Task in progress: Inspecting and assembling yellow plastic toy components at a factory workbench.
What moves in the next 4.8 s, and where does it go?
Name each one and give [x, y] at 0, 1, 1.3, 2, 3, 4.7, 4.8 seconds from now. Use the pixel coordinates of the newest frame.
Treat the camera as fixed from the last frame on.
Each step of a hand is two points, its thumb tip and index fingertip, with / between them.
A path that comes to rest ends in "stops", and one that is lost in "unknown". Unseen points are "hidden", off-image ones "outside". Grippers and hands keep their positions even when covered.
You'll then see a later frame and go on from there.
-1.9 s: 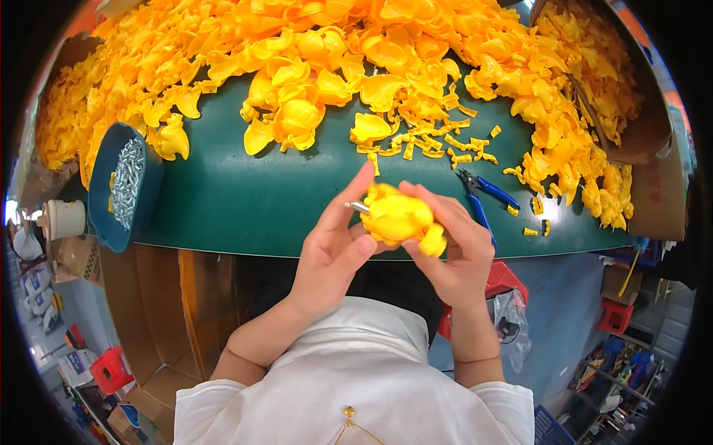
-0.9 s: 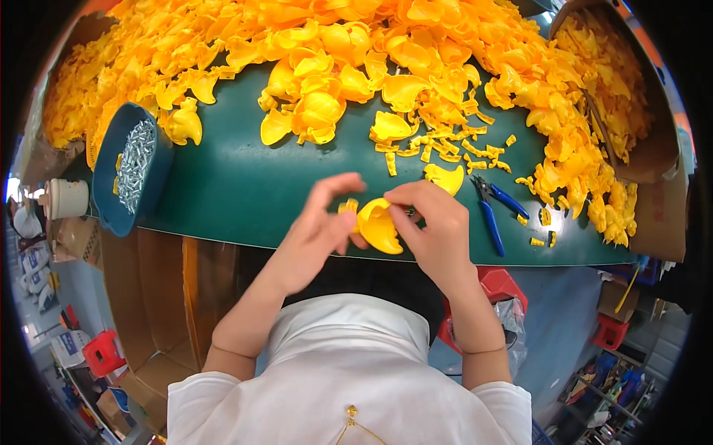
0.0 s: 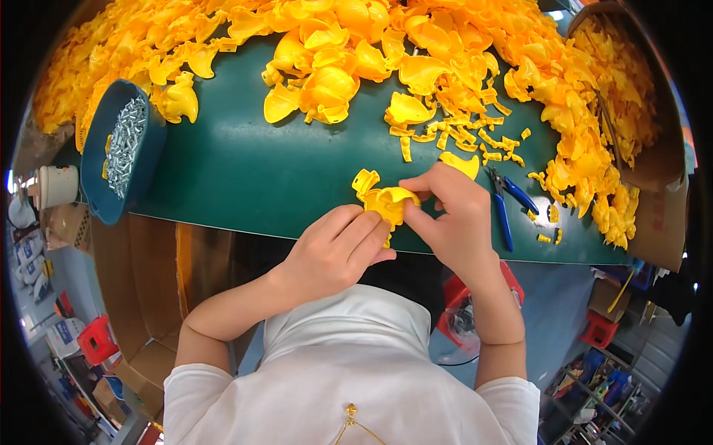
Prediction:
left hand: [384, 255]/[382, 228] [390, 256]/[388, 228] [386, 253]/[386, 227] [366, 237]/[385, 216] stops
right hand: [412, 196]/[409, 184] [403, 191]/[406, 183] [402, 188]/[400, 177] [403, 193]/[402, 177] [407, 202]/[403, 182] [409, 205]/[394, 181] [407, 211]/[395, 185]

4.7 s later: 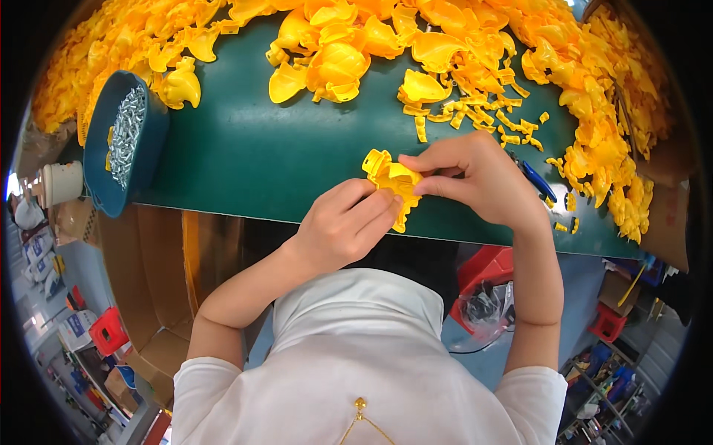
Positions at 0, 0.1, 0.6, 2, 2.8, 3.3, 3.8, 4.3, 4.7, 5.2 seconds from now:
yellow toy body half: [389, 187] [389, 187] [394, 236] [385, 216] [370, 218] [365, 221] [372, 217] [357, 219] [369, 216] [376, 217]
curved yellow belly piece: [401, 177] [399, 178] [415, 225] [474, 165] [472, 167] [478, 171] [476, 153] [456, 137] stops
small metal spring: hidden hidden hidden [456, 190] [456, 190] [456, 190] [456, 190] [453, 188] [439, 221] [408, 218]
left hand: [380, 216]/[392, 202] [381, 217]/[397, 202] [373, 287]/[384, 176] [340, 190]/[406, 190] [304, 164]/[392, 185] [303, 164]/[395, 191] [296, 161]/[392, 186] [286, 162]/[391, 202] [316, 159]/[394, 191] [328, 171]/[397, 192]
right hand: [423, 188]/[407, 163] [421, 194]/[408, 167] [434, 239]/[408, 184] [473, 165]/[469, 146] [462, 171]/[463, 150] [476, 154]/[439, 143] [469, 160]/[474, 125] [469, 187]/[467, 169] [442, 233]/[445, 218] [413, 232]/[415, 219]

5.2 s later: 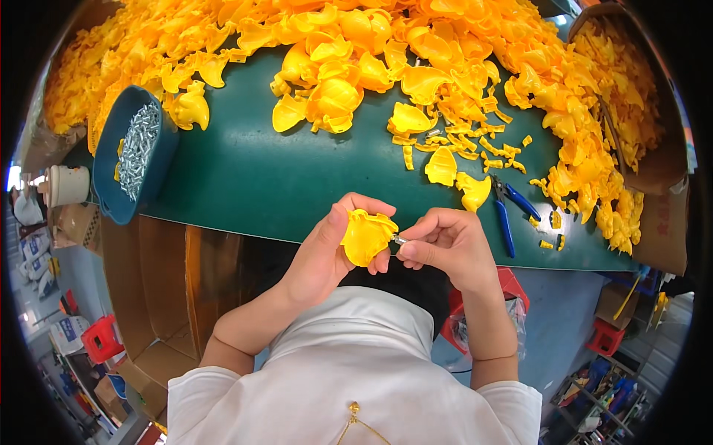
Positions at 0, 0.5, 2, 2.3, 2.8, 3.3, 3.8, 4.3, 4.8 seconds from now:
yellow toy body half: [367, 237] [363, 239] [374, 220] [373, 221] [369, 224] [367, 222] [372, 219] [372, 225] [370, 245]
curved yellow belly piece: [411, 119] [411, 119] [403, 112] [390, 183] [376, 203] [370, 207] [370, 203] [372, 214] [366, 229]
small metal spring: [398, 239] [386, 247] [403, 226] [405, 228] hidden hidden hidden [405, 227] [402, 227]
left hand: [324, 195]/[386, 214] [328, 216]/[385, 221] [359, 242]/[372, 229] [360, 245]/[369, 229] [359, 246]/[368, 231] [359, 244]/[366, 233] [362, 242]/[370, 231] [363, 244]/[370, 235] [371, 263]/[369, 212]
right hand: [401, 251]/[403, 240] [391, 249]/[392, 243] [423, 107]/[420, 93] [409, 181]/[405, 166] [393, 204]/[387, 192] [383, 211]/[374, 197] [383, 207]/[375, 192] [392, 223]/[367, 205] [386, 239]/[384, 223]

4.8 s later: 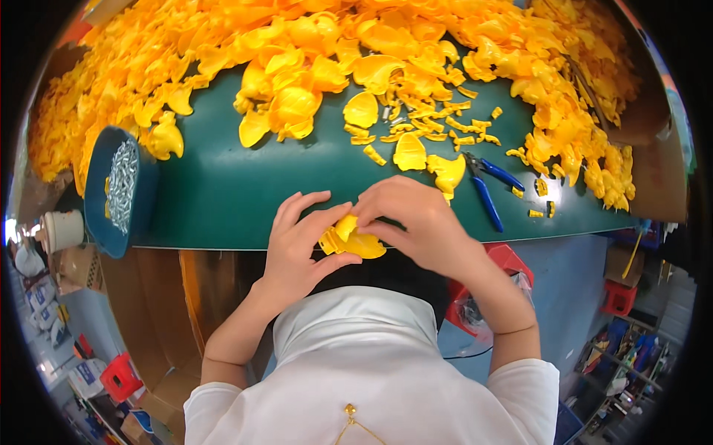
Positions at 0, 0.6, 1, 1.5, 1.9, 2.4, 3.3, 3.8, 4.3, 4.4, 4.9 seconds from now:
yellow toy body half: [353, 241] [378, 257] [379, 247] [357, 245] [372, 250] [370, 248] [370, 220] [374, 221] stops
yellow toy body half: [447, 174] [447, 174] [446, 176] [423, 185] [423, 185] [423, 185] [442, 198] [402, 224] [397, 222] stops
curved yellow belly piece: [345, 227] [366, 253] [366, 251] [338, 240] [359, 246] [359, 244] [359, 232] [376, 251] hidden hidden hidden
small metal spring: [382, 219] [379, 219] [356, 217] [344, 203] [366, 209] [365, 205] [337, 201] [357, 228] [363, 230] stops
small yellow plastic clip: hidden hidden [406, 192] [401, 194] [381, 217] [380, 219] hidden hidden hidden hidden hidden
left hand: [358, 260]/[347, 209] [317, 228]/[387, 220] [337, 220]/[390, 207] [312, 202]/[378, 211] [328, 214]/[381, 226] [328, 212]/[379, 224] [326, 214]/[372, 182] [350, 244]/[375, 186] [360, 245]/[375, 184] stops
right hand: [367, 233]/[362, 218] [401, 248]/[392, 231] [439, 181]/[454, 159] [415, 199]/[412, 187] [398, 229]/[394, 219] [394, 234]/[391, 221] [445, 226]/[439, 191] [398, 260]/[402, 194] [387, 257]/[400, 193] [385, 257]/[401, 194] [383, 255]/[392, 197]

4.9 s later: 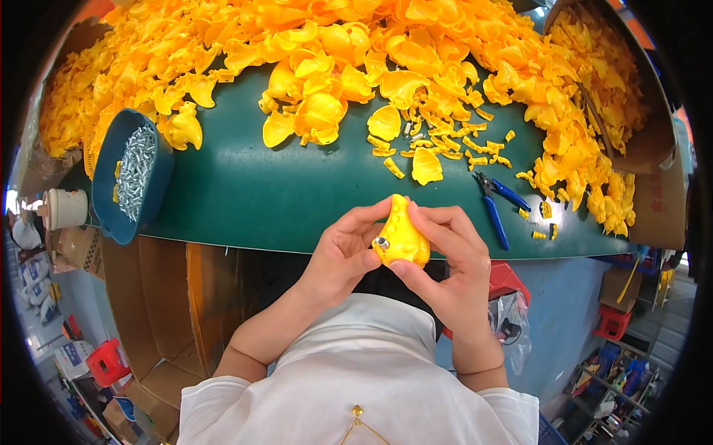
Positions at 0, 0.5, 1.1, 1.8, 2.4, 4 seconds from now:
yellow toy body half: [390, 234] [387, 232] [387, 231] [385, 228] [407, 230] [362, 224]
yellow toy body half: [407, 236] [404, 239] [405, 236] [402, 233] [415, 248] [370, 238]
curved yellow belly piece: hidden [389, 239] [391, 234] [399, 237] [408, 240] [367, 217]
small metal spring: [381, 243] [364, 207] [367, 208] [365, 209] [371, 223] [338, 215]
left hand: [374, 256]/[392, 200] [373, 235]/[388, 196] [395, 233]/[389, 185] [397, 236]/[392, 188] [397, 274]/[395, 210] [355, 266]/[341, 209]
right hand: [395, 265]/[408, 210] [386, 267]/[407, 205] [396, 256]/[418, 216] [393, 255]/[413, 221] [411, 268]/[428, 209] [375, 261]/[394, 210]

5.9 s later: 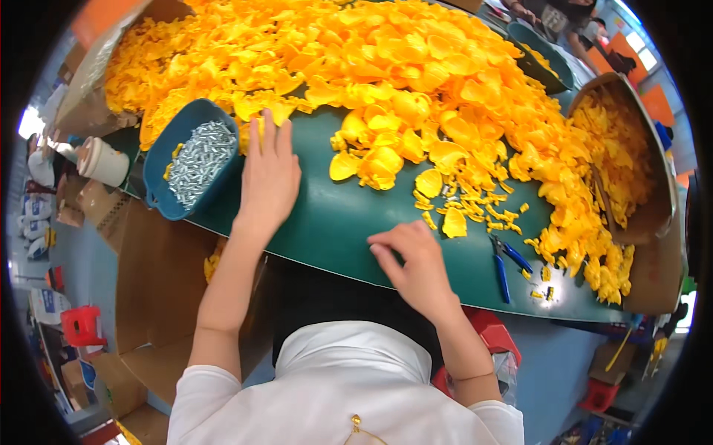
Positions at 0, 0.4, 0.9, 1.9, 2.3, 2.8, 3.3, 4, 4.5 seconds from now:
yellow toy body half: hidden [283, 120] [362, 210] [394, 249] [395, 250] [396, 250] [390, 250] [389, 251] [389, 255]
small yellow plastic clip: hidden hidden [436, 237] [407, 250] [407, 253] [408, 251] [403, 255] hidden hidden
small metal spring: hidden hidden hidden [455, 204] [455, 204] [455, 204] [455, 204] [446, 191] [411, 247]
left hand: [291, 156]/[289, 124] [291, 152]/[299, 123] [352, 221]/[335, 212] [384, 270]/[390, 262] [385, 270]/[392, 261] [387, 270]/[390, 263] [377, 272]/[387, 264] [377, 269]/[388, 256] [381, 279]/[388, 261]
right hand: [379, 252]/[376, 243] [422, 194]/[429, 191] [441, 240]/[443, 234] [417, 259]/[417, 252] [417, 261]/[415, 254] [420, 259]/[418, 251] [420, 272]/[411, 255] [450, 199]/[448, 191] [416, 254]/[415, 246]

